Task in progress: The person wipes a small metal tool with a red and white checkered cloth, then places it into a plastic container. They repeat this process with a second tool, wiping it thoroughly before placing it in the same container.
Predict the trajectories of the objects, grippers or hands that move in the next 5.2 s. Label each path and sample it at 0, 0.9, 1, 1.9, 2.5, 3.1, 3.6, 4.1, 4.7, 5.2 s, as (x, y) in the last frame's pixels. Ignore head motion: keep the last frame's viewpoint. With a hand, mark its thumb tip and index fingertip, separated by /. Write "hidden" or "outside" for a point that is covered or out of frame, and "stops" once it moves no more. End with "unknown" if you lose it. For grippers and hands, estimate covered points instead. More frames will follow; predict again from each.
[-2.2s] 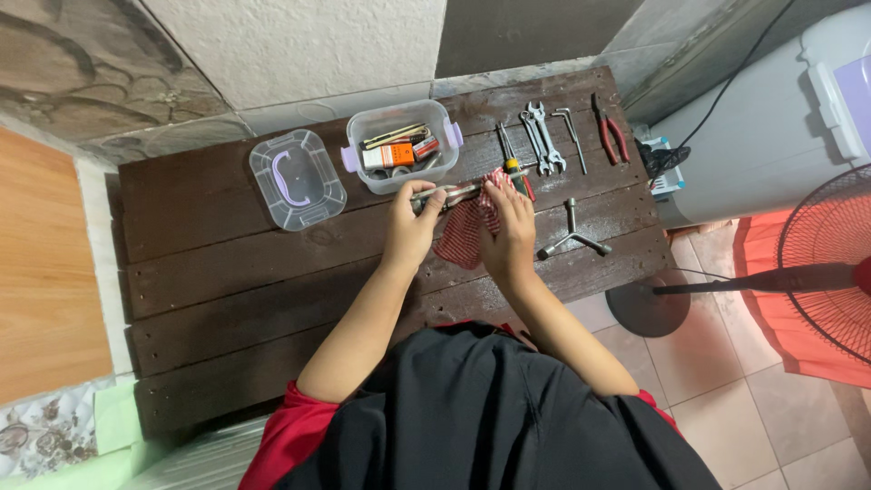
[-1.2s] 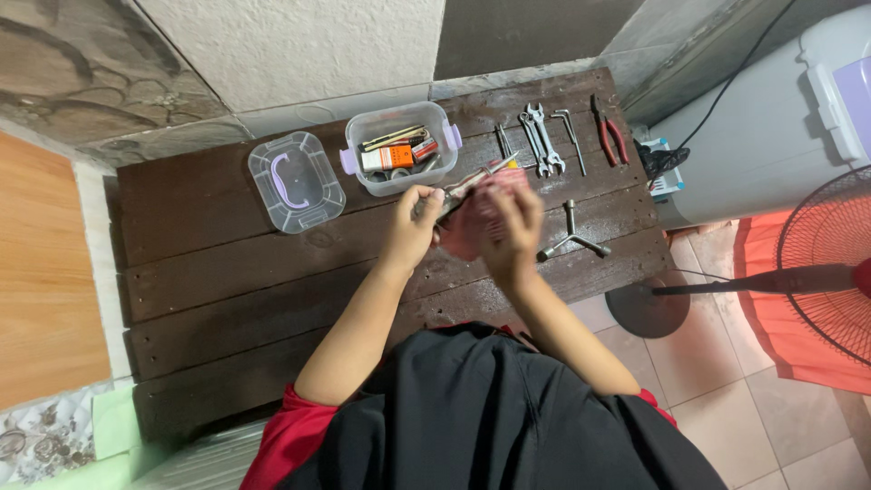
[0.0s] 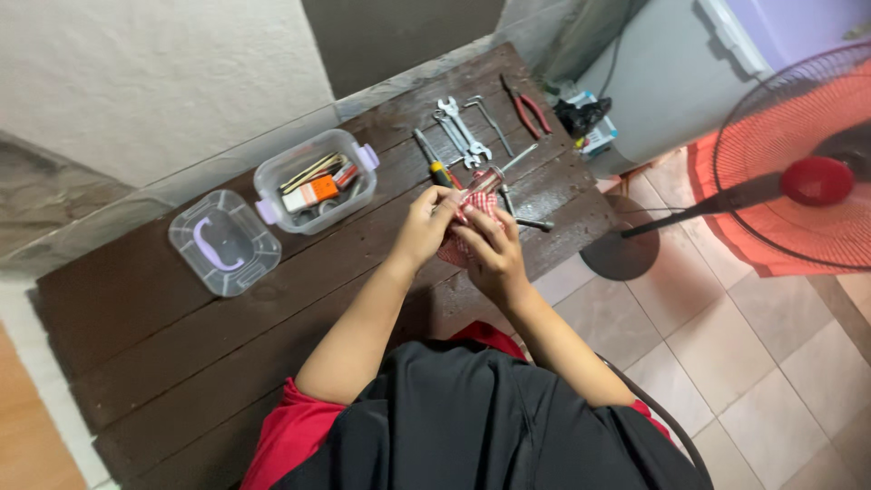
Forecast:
screwdriver with stars-and-stripes handle: (482, 185) (520, 212) (518, 210) (522, 206) (480, 189) (465, 180) (453, 189) (422, 219) (404, 201) (391, 204)
red and white checkered cloth: (470, 222) (519, 235) (505, 239) (536, 233) (503, 206) (466, 241) (469, 227) (452, 243) (429, 196) (408, 206)
left hand: (456, 193)/(462, 200) (493, 216)/(496, 214) (486, 209)/(490, 212) (492, 238)/(494, 204) (443, 203)/(460, 198) (450, 196)/(459, 201) (452, 207)/(450, 199) (416, 207)/(410, 184) (403, 218)/(390, 210) (380, 221)/(377, 228)
right hand: (472, 244)/(459, 228) (535, 242)/(536, 213) (504, 255)/(502, 233) (546, 228)/(549, 209) (519, 202)/(531, 178) (473, 244)/(471, 226) (456, 241)/(474, 198) (455, 242)/(460, 222) (427, 230)/(409, 211) (407, 242)/(387, 221)

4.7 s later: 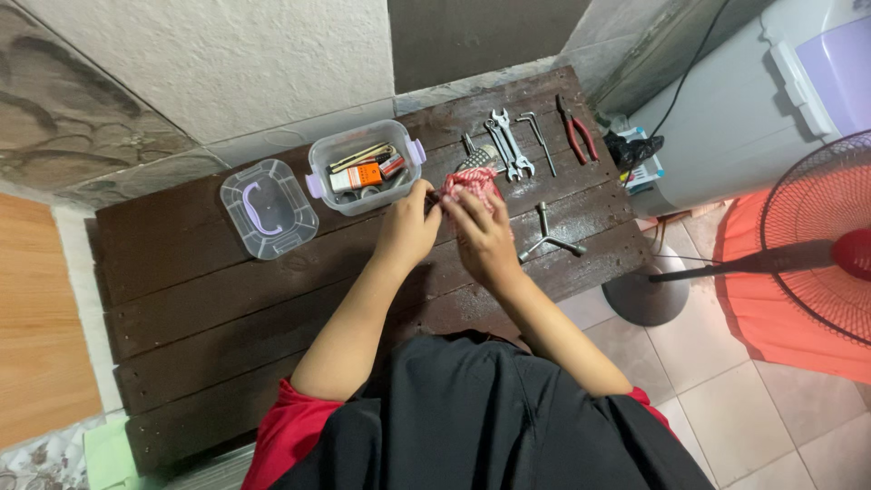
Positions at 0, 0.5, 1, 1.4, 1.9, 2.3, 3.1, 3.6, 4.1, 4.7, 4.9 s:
screwdriver with stars-and-stripes handle: (446, 188) (434, 188) (411, 194) (408, 195) (412, 200) (424, 210) (434, 184) (464, 204) (461, 207) (462, 212) (459, 203)
red and white checkered cloth: (471, 186) (451, 191) (415, 204) (433, 191) (447, 181) (466, 191) (485, 254) (474, 235) (468, 246) (484, 219) (490, 210)
left hand: (441, 204)/(430, 195) (419, 203)/(414, 210) (403, 205)/(407, 211) (393, 205)/(398, 208) (420, 213)/(403, 214) (430, 229)/(412, 209) (439, 188)/(442, 185) (463, 227)/(457, 192) (452, 234)/(460, 192) (453, 237)/(461, 206) (454, 224)/(459, 194)
right hand: (463, 220)/(449, 198) (442, 226)/(429, 202) (410, 233)/(412, 206) (435, 216)/(431, 201) (435, 210)/(436, 198) (456, 213)/(457, 175) (484, 219)/(486, 196) (487, 197)/(496, 188) (481, 198)/(501, 181) (489, 182)/(509, 172) (512, 171)/(526, 163)

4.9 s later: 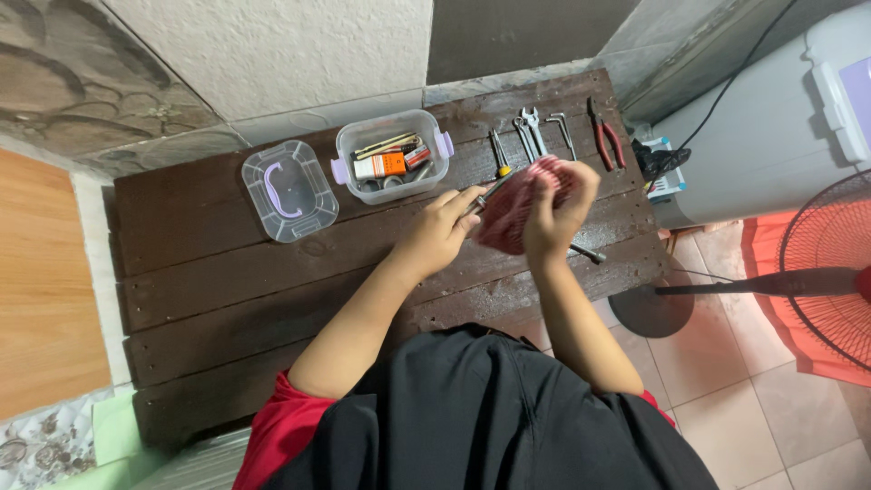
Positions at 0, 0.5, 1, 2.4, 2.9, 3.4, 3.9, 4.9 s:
screwdriver with stars-and-stripes handle: (483, 199) (469, 183) (456, 169) (468, 171) (473, 179) (475, 181) (466, 177) (455, 149)
red and white checkered cloth: (514, 208) (480, 221) (466, 232) (474, 229) (478, 225) (478, 224) (467, 232) (456, 224)
left hand: (476, 220)/(483, 190) (474, 194)/(468, 167) (443, 176)/(446, 156) (465, 176)/(469, 170) (469, 185)/(468, 168) (474, 192)/(473, 177) (460, 182)/(464, 175) (433, 167)/(438, 152)
right hand: (541, 170)/(556, 162) (490, 197)/(491, 181) (472, 204)/(481, 178) (486, 179)/(488, 169) (492, 177)/(493, 165) (493, 178)/(498, 167) (480, 192)/(484, 182) (460, 210)/(468, 195)

